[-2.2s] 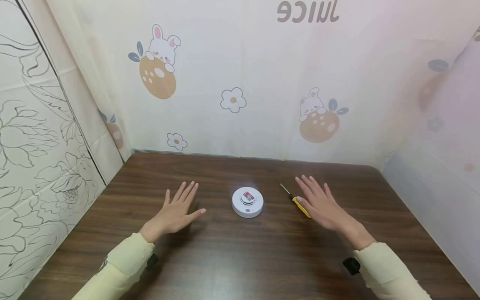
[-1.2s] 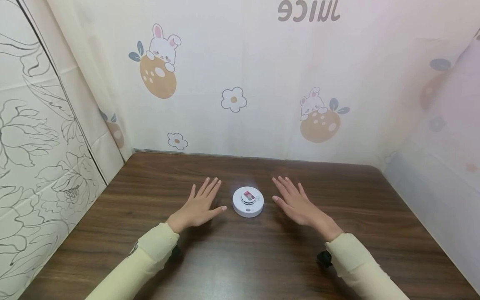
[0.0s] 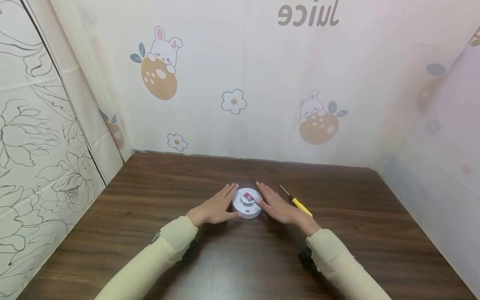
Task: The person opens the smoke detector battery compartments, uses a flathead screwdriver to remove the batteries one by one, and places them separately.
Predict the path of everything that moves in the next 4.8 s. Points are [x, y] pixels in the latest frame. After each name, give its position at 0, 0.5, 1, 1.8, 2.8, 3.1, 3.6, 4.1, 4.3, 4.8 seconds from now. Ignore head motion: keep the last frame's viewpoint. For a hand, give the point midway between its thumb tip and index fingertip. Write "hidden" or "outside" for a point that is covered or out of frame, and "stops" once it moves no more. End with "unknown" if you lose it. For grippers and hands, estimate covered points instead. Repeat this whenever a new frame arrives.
left hand: [246, 200] [249, 202] [249, 202] [248, 199] [248, 193] [247, 193] [247, 192] stops
right hand: [264, 192] [260, 202] [261, 202] [261, 199] [261, 195] [260, 195] [265, 197] stops

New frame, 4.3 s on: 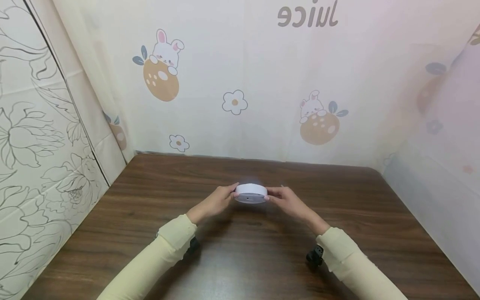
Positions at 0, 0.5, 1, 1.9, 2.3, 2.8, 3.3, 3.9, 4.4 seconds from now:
round white smoke detector: [251, 193] [250, 194] [250, 197] [250, 202] [250, 203] [250, 208] stops
white battery cover plate: [251, 198] [250, 198] [250, 199] [250, 202] [250, 202] [250, 205] stops
left hand: [246, 189] [246, 189] [246, 192] [244, 196] [245, 200] [245, 207] stops
right hand: [270, 194] [270, 195] [271, 197] [271, 202] [271, 204] [271, 207] stops

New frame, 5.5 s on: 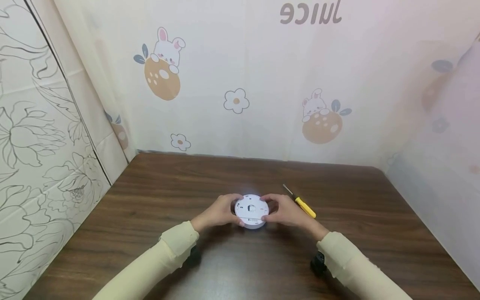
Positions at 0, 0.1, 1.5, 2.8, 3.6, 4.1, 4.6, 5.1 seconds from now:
white battery cover plate: [251, 208] [251, 209] [251, 209] [251, 209] [252, 209] [251, 207] [253, 205] [255, 198]
right hand: [268, 211] [267, 211] [268, 209] [258, 203] [259, 203] [259, 201] [261, 198] [264, 190]

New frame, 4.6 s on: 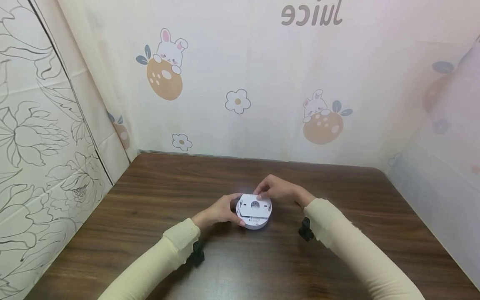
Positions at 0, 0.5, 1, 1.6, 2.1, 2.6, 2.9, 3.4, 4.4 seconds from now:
white battery cover plate: [255, 205] [256, 197] [260, 186] [268, 179] [265, 183] stops
right hand: [262, 198] [265, 190] [270, 180] [279, 175] [278, 178] [278, 178] [279, 179] [282, 179] [304, 194]

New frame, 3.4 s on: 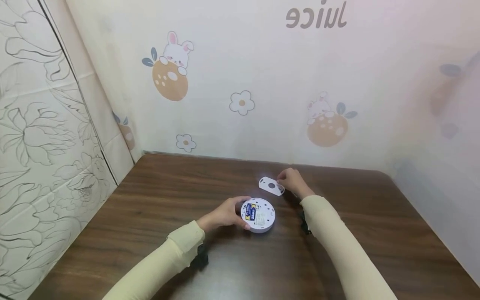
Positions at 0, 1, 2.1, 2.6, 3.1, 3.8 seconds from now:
yellow-handled screwdriver: [304, 203] [304, 203] [306, 205] [304, 203] [301, 204] [294, 211]
blue and yellow battery: [248, 212] [248, 212] [248, 212] [250, 213] [249, 214] [254, 220]
left hand: [258, 214] [259, 215] [258, 215] [259, 215] [259, 216] [250, 222]
right hand: [286, 181] [308, 196] [316, 211] [313, 208] [309, 206] [304, 216]

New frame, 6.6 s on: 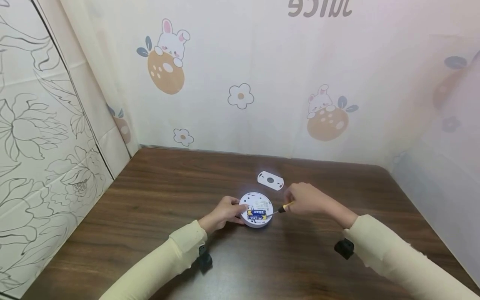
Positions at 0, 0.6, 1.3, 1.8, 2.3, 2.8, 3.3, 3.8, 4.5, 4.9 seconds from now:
yellow-handled screwdriver: [286, 208] [289, 210] [289, 213] [289, 214] [290, 217] stops
right hand: [296, 209] [299, 213] [300, 216] [298, 217] [299, 220] stops

